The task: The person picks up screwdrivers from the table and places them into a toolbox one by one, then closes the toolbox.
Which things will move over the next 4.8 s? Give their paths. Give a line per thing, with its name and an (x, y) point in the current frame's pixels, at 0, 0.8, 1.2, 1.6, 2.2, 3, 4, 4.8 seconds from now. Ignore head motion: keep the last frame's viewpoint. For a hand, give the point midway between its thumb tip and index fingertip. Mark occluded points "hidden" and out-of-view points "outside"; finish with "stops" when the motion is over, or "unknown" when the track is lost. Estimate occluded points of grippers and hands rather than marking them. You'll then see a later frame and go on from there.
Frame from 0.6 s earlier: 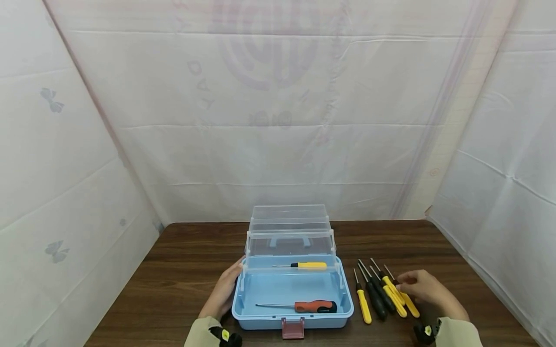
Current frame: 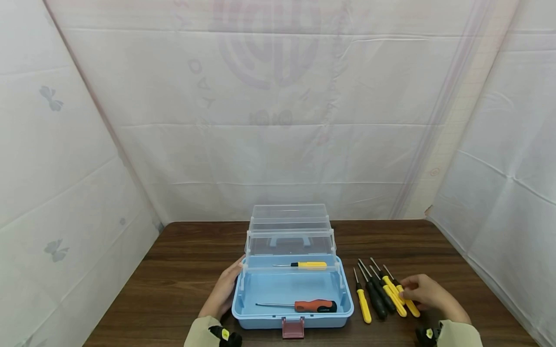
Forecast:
yellow screwdriver with black collar: (401, 290) (402, 290) (403, 290) (403, 290) (402, 288) (396, 278) (380, 263) hidden
right hand: (394, 291) (397, 296) (398, 297) (398, 296) (397, 293) (393, 282) (377, 267) unknown

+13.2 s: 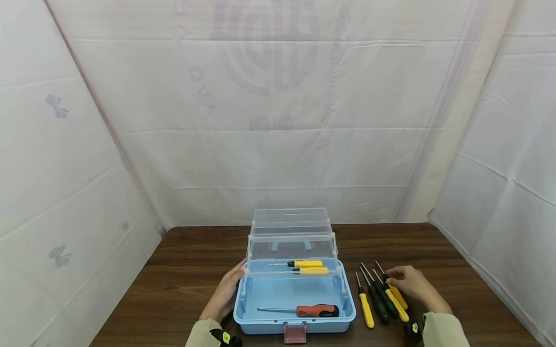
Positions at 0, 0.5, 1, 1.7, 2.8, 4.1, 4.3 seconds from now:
yellow screwdriver with black collar: (392, 286) (392, 285) (392, 285) (391, 284) (392, 282) (381, 266) (379, 265)
right hand: (381, 279) (384, 284) (387, 287) (388, 289) (388, 286) (377, 271) (374, 269)

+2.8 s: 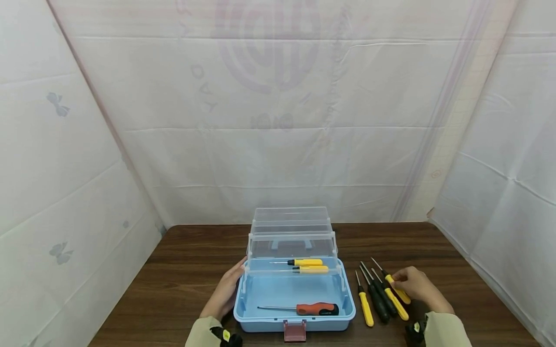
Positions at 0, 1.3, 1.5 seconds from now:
yellow screwdriver with black collar: (392, 280) (381, 265) (379, 264)
right hand: (387, 285) (377, 270) (374, 268)

